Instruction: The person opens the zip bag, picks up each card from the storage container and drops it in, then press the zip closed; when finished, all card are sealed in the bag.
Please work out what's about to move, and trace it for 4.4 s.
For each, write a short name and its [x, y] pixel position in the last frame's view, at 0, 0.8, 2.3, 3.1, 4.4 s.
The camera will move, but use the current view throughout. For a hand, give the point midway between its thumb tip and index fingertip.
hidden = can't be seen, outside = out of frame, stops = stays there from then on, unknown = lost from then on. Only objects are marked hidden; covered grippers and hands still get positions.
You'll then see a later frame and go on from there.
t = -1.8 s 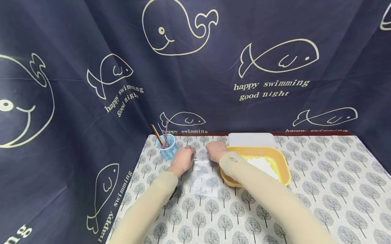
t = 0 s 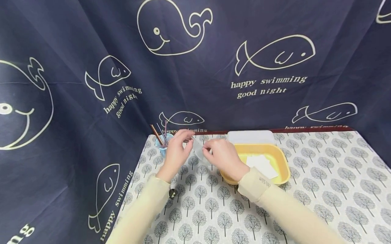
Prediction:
clear plastic zip bag: [199, 150] [200, 164] [202, 167] [204, 168] [203, 163]
left hand: [196, 136] [203, 153] [204, 159] [204, 162] [194, 170]
right hand: [207, 150] [205, 158] [205, 161] [209, 158] [216, 149]

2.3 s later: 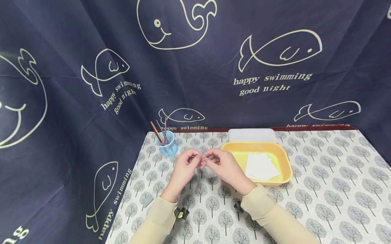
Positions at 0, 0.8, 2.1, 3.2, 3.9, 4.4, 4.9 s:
clear plastic zip bag: [203, 166] [205, 167] [205, 162] [202, 160] [202, 156] stops
left hand: [206, 157] [205, 161] [195, 169] [197, 147] [198, 142] [198, 145] [196, 151]
right hand: [207, 160] [210, 157] [218, 148] [212, 149] [216, 153] [222, 157] [220, 158]

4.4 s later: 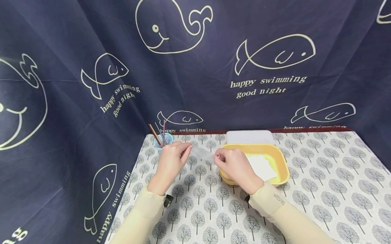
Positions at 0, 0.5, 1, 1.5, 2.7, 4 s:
right hand: [219, 159] [217, 159] [214, 158] [218, 158] [260, 158] [261, 163]

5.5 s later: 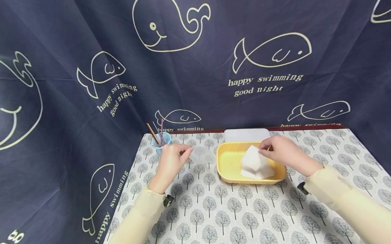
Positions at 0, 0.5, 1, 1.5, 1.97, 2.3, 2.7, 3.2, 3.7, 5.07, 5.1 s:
white paper card: [254, 159] [236, 143] [214, 148] [207, 152] [204, 152] [203, 153] [202, 153] [201, 154] [202, 153] stops
right hand: [263, 152] [249, 142] [229, 147] [219, 150] [214, 153] [209, 153] [208, 156] [209, 156] [209, 157] [258, 151] [259, 151]

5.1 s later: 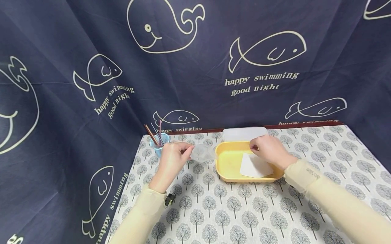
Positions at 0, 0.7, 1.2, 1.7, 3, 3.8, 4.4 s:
white paper card: [255, 166] [255, 166] [253, 165] [255, 163] [248, 151] [214, 146] [205, 152]
right hand: [257, 150] [261, 164] [260, 163] [259, 160] [259, 148] [233, 147] [220, 152]

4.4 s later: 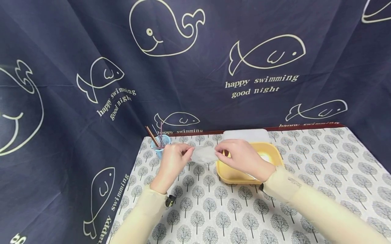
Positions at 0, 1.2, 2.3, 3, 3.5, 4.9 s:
right hand: [220, 153] [206, 158] [207, 159] [233, 145] [261, 154] [262, 165]

